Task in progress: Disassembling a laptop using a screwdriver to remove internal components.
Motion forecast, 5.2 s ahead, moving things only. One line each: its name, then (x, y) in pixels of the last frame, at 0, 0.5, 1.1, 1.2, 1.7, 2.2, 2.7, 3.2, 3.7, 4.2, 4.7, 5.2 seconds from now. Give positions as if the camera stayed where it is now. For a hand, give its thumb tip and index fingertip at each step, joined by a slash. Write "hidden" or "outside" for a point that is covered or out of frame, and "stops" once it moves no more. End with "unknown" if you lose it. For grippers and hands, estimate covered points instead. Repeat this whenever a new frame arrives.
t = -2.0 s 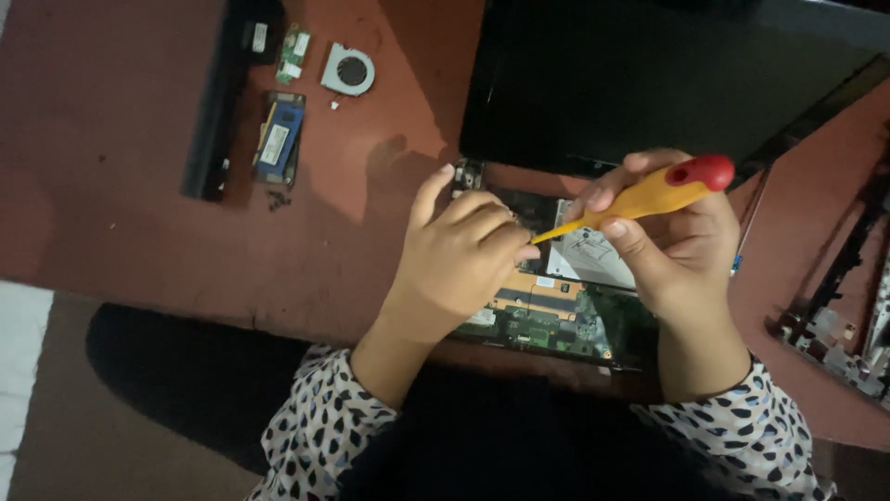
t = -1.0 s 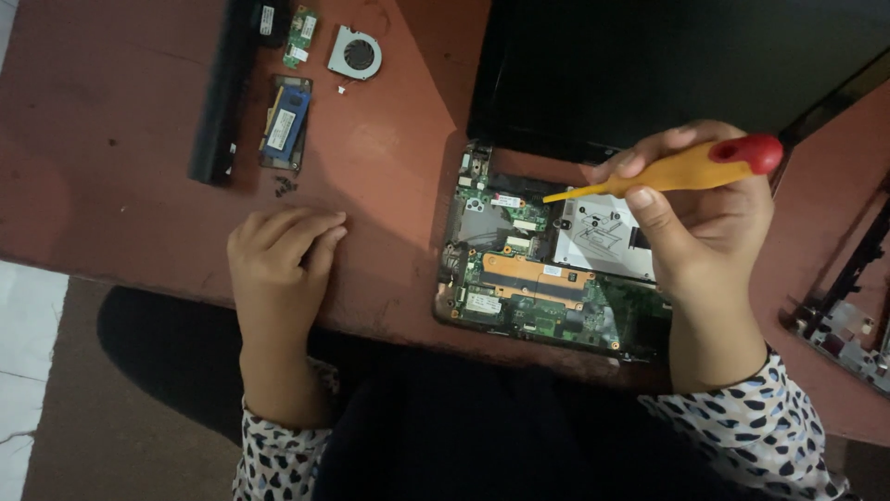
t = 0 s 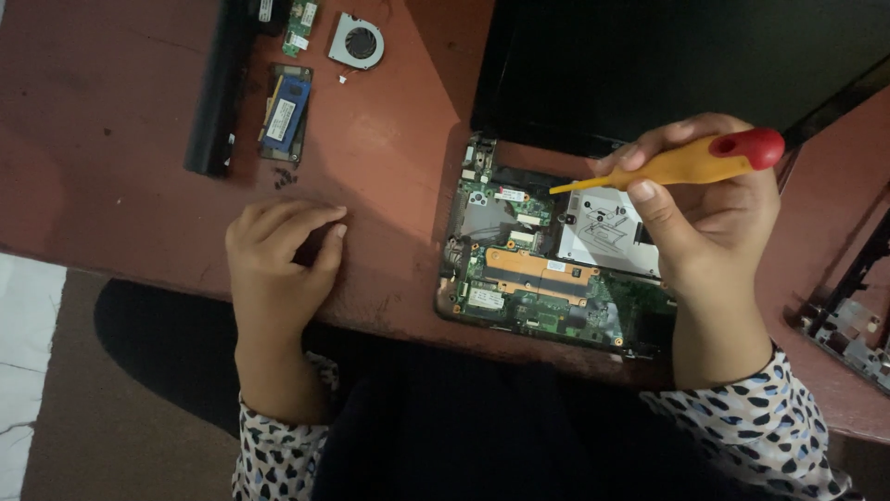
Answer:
yellow screwdriver with red cap: (679, 164) (736, 289) (572, 265) (572, 265) (570, 261) (578, 250) (578, 235) (573, 232) (571, 231) (581, 230) (592, 230) (590, 236)
left hand: (338, 220)/(341, 211) (411, 241)/(404, 222) (545, 252)/(507, 219) (549, 263)/(506, 219) (548, 275)/(505, 216) (528, 239)/(504, 220) (505, 219)/(516, 209) (498, 198)/(515, 215) (494, 195)/(505, 222) (502, 195)/(517, 218) (521, 191)/(537, 216) (535, 215)/(519, 220)
right hand: (637, 179)/(675, 138) (674, 259)/(682, 230) (559, 252)/(546, 224) (560, 253)/(546, 222) (569, 253)/(546, 225) (564, 245)/(559, 214) (563, 229)/(557, 212) (563, 225)/(555, 215) (566, 225)/(556, 214) (572, 228)/(566, 216) (580, 229)/(576, 216) (572, 239)/(572, 222)

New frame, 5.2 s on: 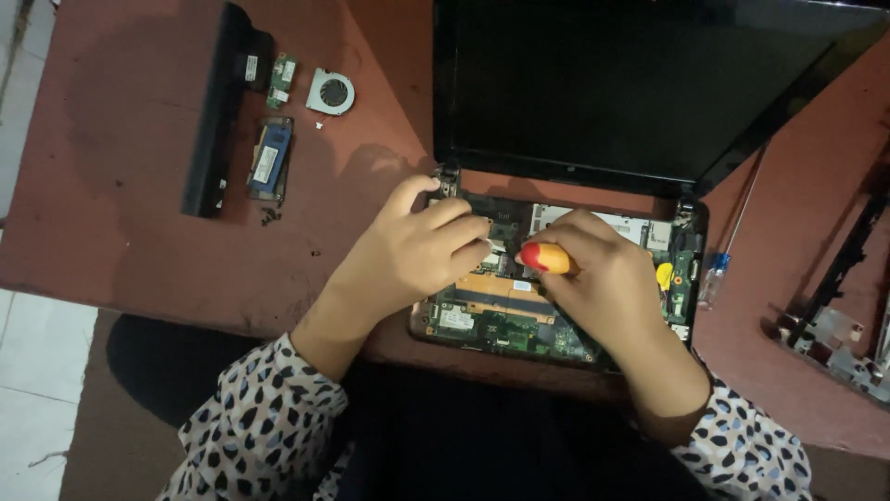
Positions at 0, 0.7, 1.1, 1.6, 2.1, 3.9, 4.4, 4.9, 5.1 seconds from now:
yellow screwdriver with red cap: (551, 257) (549, 256) (550, 258) (552, 257) (553, 258) (575, 268) hidden hidden hidden
short ribbon cable with white ends: (494, 250) (488, 248) (493, 253) (492, 246) (491, 245) (331, 147) (322, 147) stops
left hand: (491, 240)/(476, 246) (447, 231)/(456, 235) (487, 251)/(473, 249) (481, 254)/(478, 252) (480, 249)/(475, 249) (332, 151)/(325, 134) (467, 254)/(462, 239) (473, 256)/(478, 240) (472, 260)/(486, 244)
right hand: (534, 260)/(532, 245) (536, 262)/(531, 244) (539, 261)/(533, 246) (541, 261)/(535, 247) (540, 263)/(535, 247) (550, 266)/(552, 245) unknown

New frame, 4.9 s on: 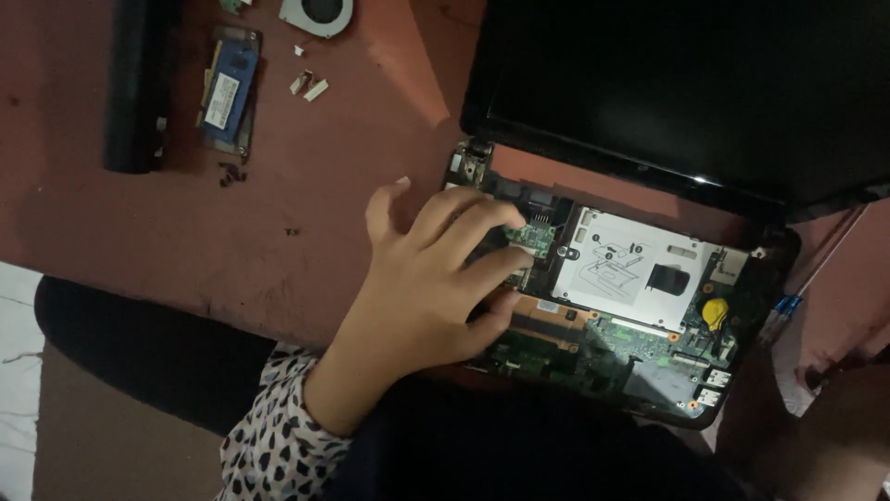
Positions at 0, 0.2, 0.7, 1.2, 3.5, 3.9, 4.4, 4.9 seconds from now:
yellow screwdriver with red cap: hidden hidden (620, 423) (628, 424) hidden (845, 312) stops
screwdriver with clear blue handle: (797, 295) (797, 295) (797, 295) (797, 295) (797, 295) (797, 295) (773, 312) outside
left hand: (506, 281)/(517, 265) (503, 285)/(526, 269) (505, 280)/(528, 272) (510, 280)/(518, 282) (512, 290)/(521, 277) (515, 298)/(526, 285) stops
right hand: (840, 447)/(852, 428) (710, 425)/(713, 400) (578, 395)/(570, 377) (586, 391)/(578, 379) (846, 249)/(857, 278) (828, 301)/(800, 313) (796, 318)/(785, 294) outside

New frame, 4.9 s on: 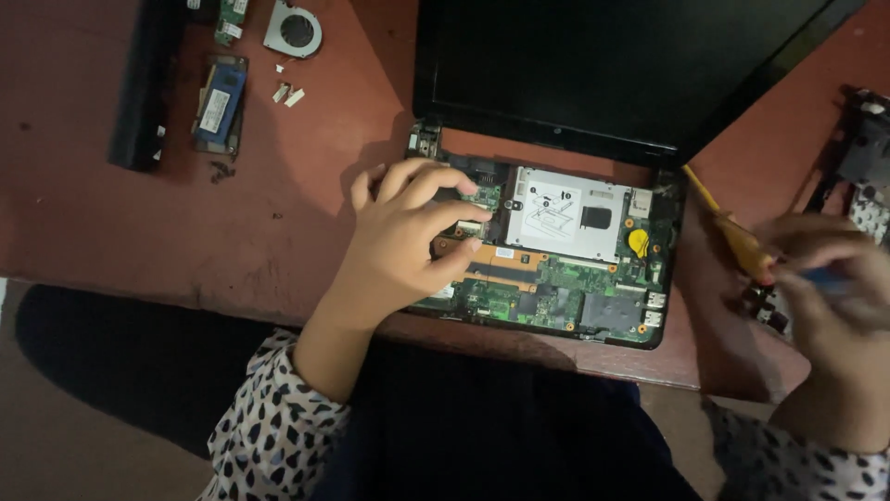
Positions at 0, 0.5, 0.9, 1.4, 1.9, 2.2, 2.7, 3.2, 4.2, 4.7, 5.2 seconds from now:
screwdriver with clear blue handle: (820, 278) (691, 293) (597, 323) (603, 315) (595, 320) (595, 330) (586, 350) (609, 327) (567, 358) (617, 364) (704, 328)
right hand: (777, 264)/(791, 264) (696, 303)/(635, 289) (555, 314)/(576, 312) (571, 292)/(601, 304) (563, 292)/(590, 316) (556, 304)/(585, 326) (550, 318)/(578, 335) (565, 296)/(596, 320) (539, 322)/(560, 339) (593, 325)/(603, 337) (697, 286)/(714, 314)

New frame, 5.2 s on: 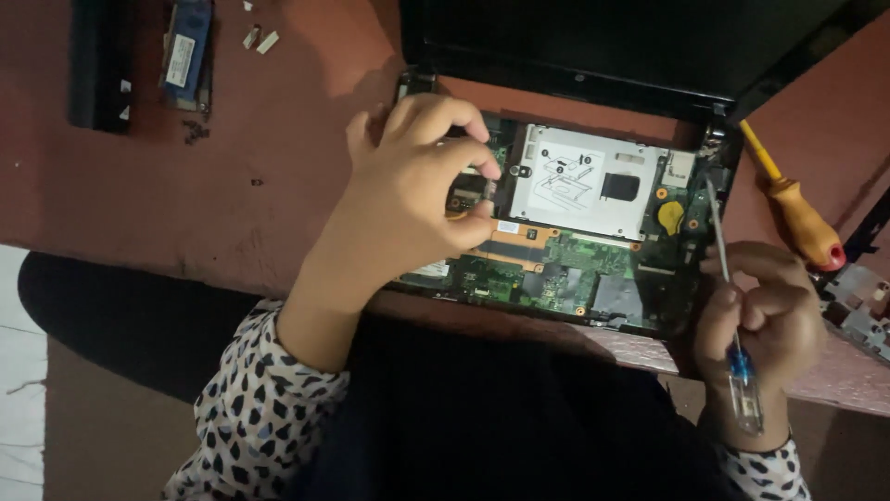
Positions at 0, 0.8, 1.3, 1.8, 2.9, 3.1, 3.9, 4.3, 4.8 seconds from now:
narrow green circuit board: (487, 145) (487, 145) (475, 154) (478, 154) (401, 76) (360, 40) (313, 122) (235, 109) (217, 111)
left hand: (478, 206)/(480, 190) (447, 178)/(458, 128) (474, 174)/(463, 128) (472, 175)/(470, 118) (397, 85)/(428, 41) (345, 66)/(381, 1) (279, 131)/(341, 99) (203, 157)/(275, 130) (238, 155)/(250, 136)

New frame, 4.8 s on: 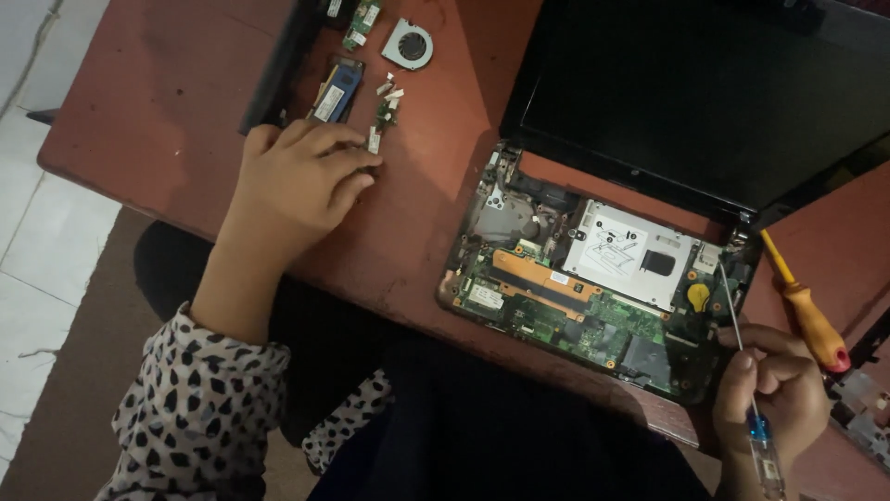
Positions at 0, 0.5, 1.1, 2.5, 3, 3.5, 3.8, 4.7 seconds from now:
screwdriver with clear blue handle: (752, 401) (752, 403) (751, 402) (754, 405) (762, 414) (777, 416) (773, 410) (858, 386)
left hand: (362, 172)/(373, 161) (354, 195)/(360, 179) (342, 189)/(357, 184) (337, 123)/(345, 102) (401, 180)/(403, 157) (505, 231)/(488, 240) (509, 228)/(484, 241) (486, 304)/(479, 269)
right hand: (747, 348)/(764, 392) (749, 349)/(764, 394) (750, 350)/(765, 398) (750, 353)/(766, 395) (761, 362)/(781, 400) (782, 356)/(796, 404) (778, 352)/(793, 395) (865, 374)/(843, 372)

